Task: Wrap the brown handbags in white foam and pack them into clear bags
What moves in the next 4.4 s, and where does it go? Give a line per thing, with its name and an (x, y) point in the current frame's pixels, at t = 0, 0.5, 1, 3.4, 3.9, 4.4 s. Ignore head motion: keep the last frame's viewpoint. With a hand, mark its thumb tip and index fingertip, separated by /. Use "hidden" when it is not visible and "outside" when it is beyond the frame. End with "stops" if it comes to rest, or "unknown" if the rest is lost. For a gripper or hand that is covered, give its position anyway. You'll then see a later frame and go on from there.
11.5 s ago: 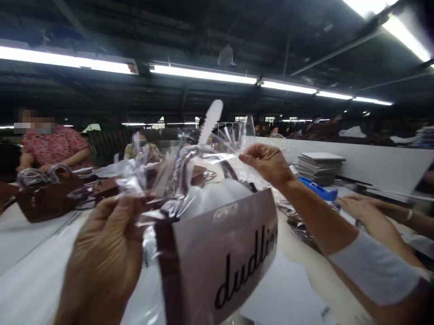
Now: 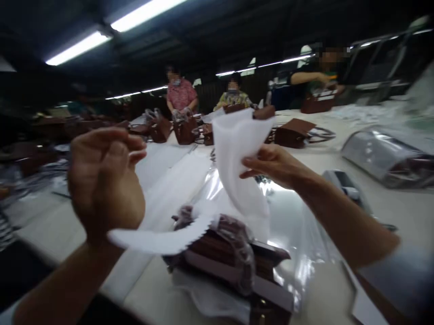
brown handbag: (227, 275) outside (234, 316) (236, 268) (240, 272) (245, 277)
white foam sheet: (241, 167) (230, 225) (220, 234) (253, 183) (259, 185) (244, 257)
left hand: (189, 183)/(162, 155) (229, 272)/(186, 231) (218, 240)/(215, 227) (230, 289)/(227, 291) (274, 165)/(267, 144) (274, 309)/(262, 320)
right hand: (240, 163)/(236, 159) (239, 217)/(237, 228) (242, 232)/(231, 202) (271, 247)/(269, 235) unknown

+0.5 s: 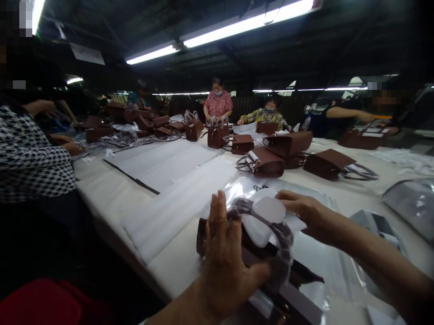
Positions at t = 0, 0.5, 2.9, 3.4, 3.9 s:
brown handbag: (261, 280) (275, 282) (265, 261) (271, 263) (279, 266)
white foam sheet: (271, 221) (265, 224) (289, 196) (295, 199) (277, 252)
left hand: (271, 253)/(243, 211) (262, 228)/(260, 218) (258, 274)/(253, 277) (317, 185)/(310, 165) (305, 296)/(291, 302)
right hand: (281, 217)/(277, 225) (288, 226)/(279, 202) (303, 253)/(302, 243) unknown

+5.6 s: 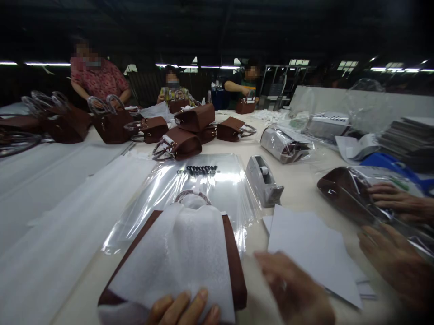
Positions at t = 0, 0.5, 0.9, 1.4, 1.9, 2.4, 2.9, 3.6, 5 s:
brown handbag: hidden hidden hidden (170, 269) (170, 269) (174, 266) (146, 307) (143, 293) (146, 287)
white foam sheet: hidden hidden hidden (172, 259) (173, 257) (175, 256) (144, 292) (144, 282) (152, 276)
piece of clear tape: hidden hidden (276, 198) (224, 310) (212, 319) outside hidden hidden hidden
right hand: (267, 262)/(260, 248) (273, 168)/(274, 171) (280, 190)/(280, 194) (227, 312)/(232, 322) (207, 317)/outside outside (106, 294)/(134, 242) (121, 290)/(120, 257) outside

